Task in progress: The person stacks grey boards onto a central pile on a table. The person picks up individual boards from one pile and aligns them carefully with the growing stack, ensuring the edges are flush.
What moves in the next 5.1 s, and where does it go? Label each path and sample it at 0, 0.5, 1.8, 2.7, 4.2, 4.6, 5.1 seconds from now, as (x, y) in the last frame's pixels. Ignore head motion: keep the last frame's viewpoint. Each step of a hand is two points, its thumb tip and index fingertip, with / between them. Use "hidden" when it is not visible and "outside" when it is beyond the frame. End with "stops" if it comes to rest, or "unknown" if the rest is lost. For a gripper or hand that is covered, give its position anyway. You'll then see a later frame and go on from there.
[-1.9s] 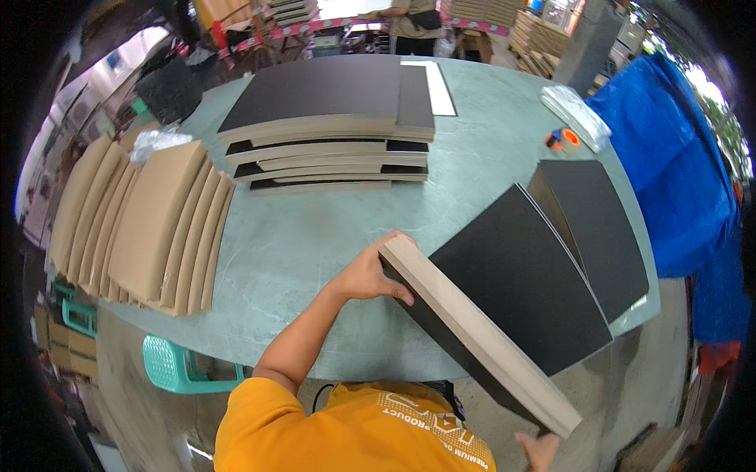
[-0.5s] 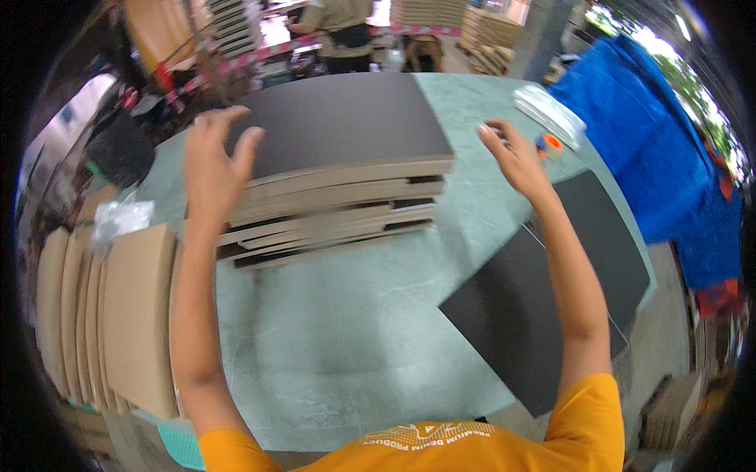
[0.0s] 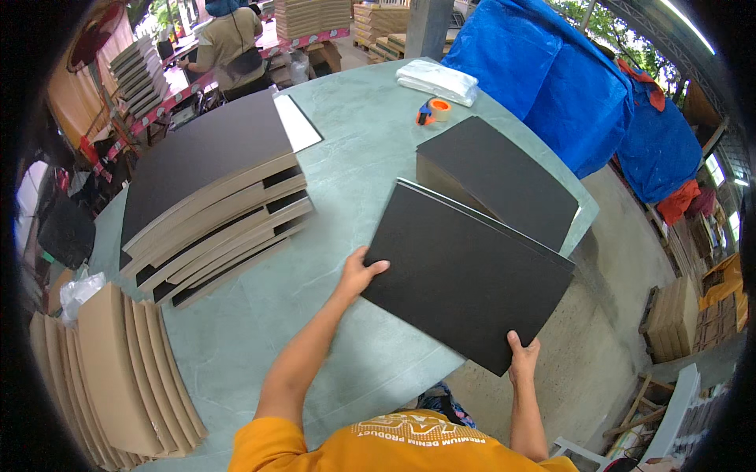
bundle of dark grey boards: (463, 274) (514, 193) (495, 250) (456, 306) (432, 307) stops
left hand: (389, 265)/(381, 252) (457, 154)/(436, 131) (423, 279)/(402, 237) (382, 316)/(339, 272) (363, 322)/(336, 309) (361, 322)/(338, 310) (350, 327)/(333, 304)
right hand: (511, 334)/(515, 327) (565, 239)/(565, 244) (586, 286)/(583, 271) (468, 294)/(409, 257) (374, 314)/(338, 301) (373, 315)/(340, 302) (372, 314)/(331, 294)

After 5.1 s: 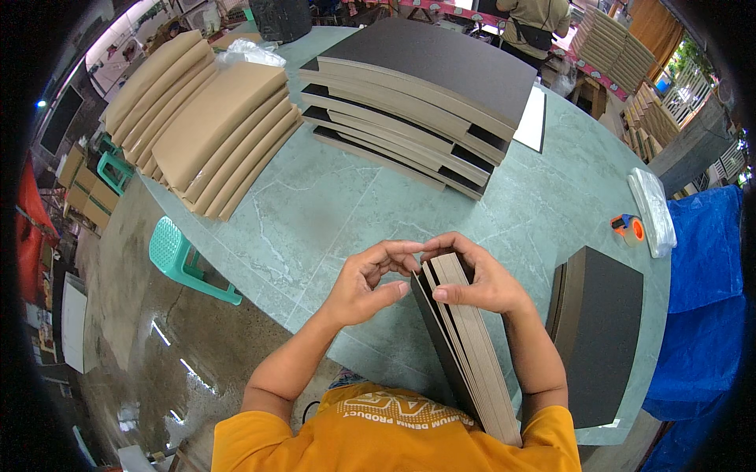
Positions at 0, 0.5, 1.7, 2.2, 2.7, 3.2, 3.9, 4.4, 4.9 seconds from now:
left hand: (409, 286)/(420, 258) (414, 288)/(420, 268) (419, 290)/(427, 255) (418, 291)/(426, 260) (421, 291)/(428, 257) (426, 289)/(428, 254) stops
right hand: (434, 298)/(428, 250) (435, 296)/(435, 257) (443, 283)/(438, 255) (446, 282)/(434, 259) stops

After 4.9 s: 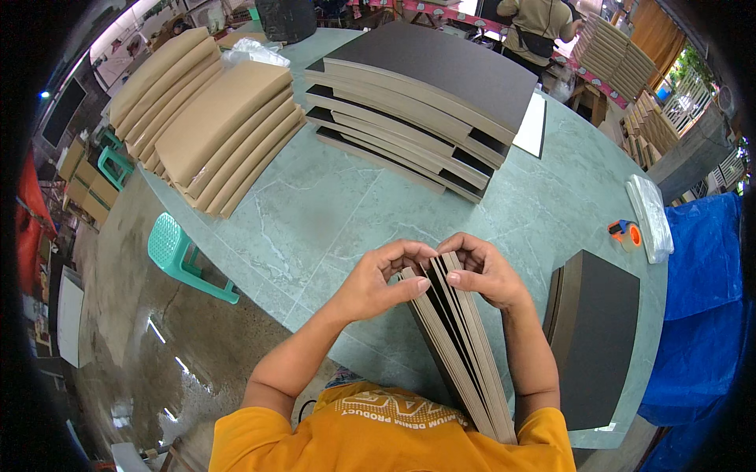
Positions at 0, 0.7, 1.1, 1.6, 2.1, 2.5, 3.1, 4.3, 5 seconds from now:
bundle of dark grey boards: (462, 350) (463, 350) (462, 350) (463, 351) (462, 351) (463, 350) (462, 350) (460, 352) (476, 372)
left hand: (428, 286)/(434, 254) (424, 285)/(427, 251) (436, 289)/(445, 249) (432, 289)/(441, 252) (432, 288)/(439, 254) (431, 290)/(439, 254) (429, 289)/(437, 256) (440, 257)/(445, 249) outside
right hand: (450, 279)/(441, 255) (451, 277)/(443, 252) (451, 279)/(446, 254) (454, 276)/(448, 252) (454, 277)/(446, 254) (459, 276)/(448, 252) (457, 279)/(444, 254) (461, 277)/(455, 250) (489, 267)/(479, 265)

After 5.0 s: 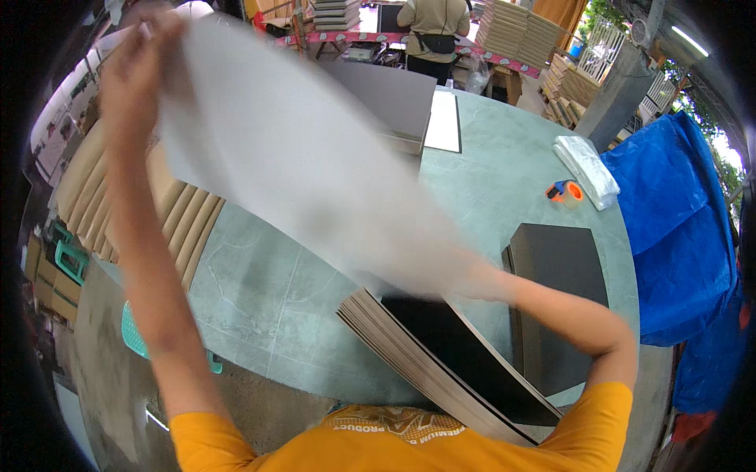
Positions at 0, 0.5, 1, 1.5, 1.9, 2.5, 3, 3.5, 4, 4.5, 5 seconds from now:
bundle of dark grey boards: (446, 368) (439, 357) (442, 335) (455, 325) (446, 339) (423, 371) (423, 372) (431, 378) (432, 375) (427, 378) (423, 387)
dark board with white back: (307, 165) (551, 36) (455, 71) (438, 105) (439, 111) (441, 121) stops
single dark grey board: (561, 281) (561, 281) (561, 281) (561, 281) (561, 281) (561, 281) (561, 281) (561, 281) (564, 304) (466, 282) (446, 327)
left hand: (170, 33)/(166, 25) (472, 4)/(467, 3) (486, 84)/(489, 80) (470, 129)/(470, 123) (512, 145)/(499, 131) (369, 307)/(352, 287) (373, 306)/(370, 281) (367, 306)/(369, 283) (367, 306)/(369, 284) (373, 323)/(372, 277) (369, 321)/(361, 276)
right hand: (420, 271)/(414, 271) (396, 286)/(391, 283) (396, 296)/(386, 290) (405, 293)/(400, 291) (406, 281)/(397, 276) (380, 300)/(367, 282) (384, 294)/(371, 280) (518, 268)/(545, 238) (524, 268)/(546, 244) (480, 265)/(475, 254) (448, 295)/(443, 282)

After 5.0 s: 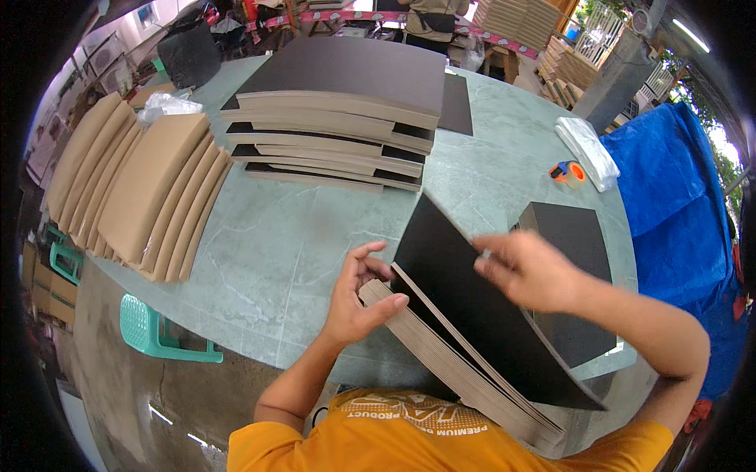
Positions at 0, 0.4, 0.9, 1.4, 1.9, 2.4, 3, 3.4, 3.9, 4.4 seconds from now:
bundle of dark grey boards: (455, 363) (458, 343) (484, 336) (446, 318) (395, 44) (316, 63) (319, 57) stops
bundle of dark grey boards: hidden (572, 284) (572, 284) (572, 284) (572, 284) (572, 284) (572, 284) (568, 292) (572, 297) (562, 323)
stack of dark grey boards: (573, 254) (573, 254) (573, 254) (573, 254) (573, 254) (573, 254) (573, 254) (602, 298) (577, 281) (577, 281)
left hand: (402, 297)/(391, 251) (426, 283)/(421, 241) (403, 286)/(411, 230) (373, 299)/(382, 270) (251, 74)/(247, 65) (223, 73)/(224, 83) (485, 154)/(486, 139) (549, 221)/(526, 204) (544, 236)/(517, 219) (529, 295)/(520, 264)
right hand: (483, 270)/(476, 258) (469, 375)/(478, 318) (523, 393)/(554, 381) (480, 384)/(510, 367) (521, 112)/(515, 135) (385, 55)/(389, 80) (624, 348)/(617, 362) (585, 360)/(556, 372) (599, 354)/(570, 366) (606, 373)/(600, 373)

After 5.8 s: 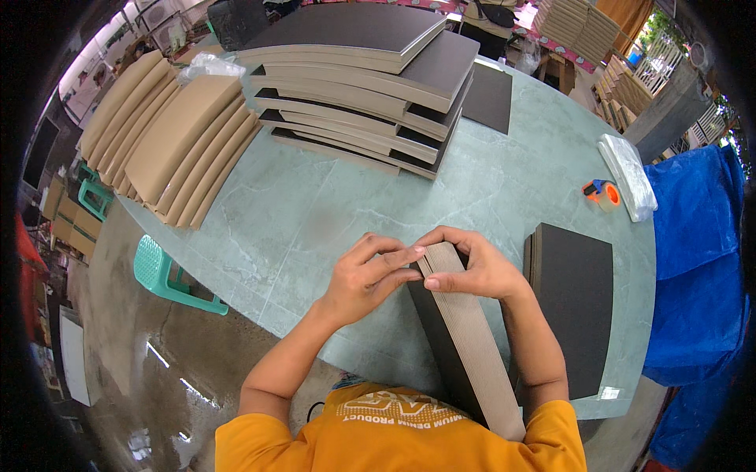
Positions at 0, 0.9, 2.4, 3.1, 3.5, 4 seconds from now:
left hand: (413, 278)/(422, 250) (407, 280)/(406, 249) (419, 280)/(422, 245) (417, 280)/(426, 242) (414, 276)/(419, 239) (423, 279)/(431, 243)
right hand: (428, 288)/(420, 251) (434, 281)/(418, 250) (434, 271)/(431, 247) (435, 270)/(432, 247) (435, 267)/(433, 245) (440, 265)/(435, 245)

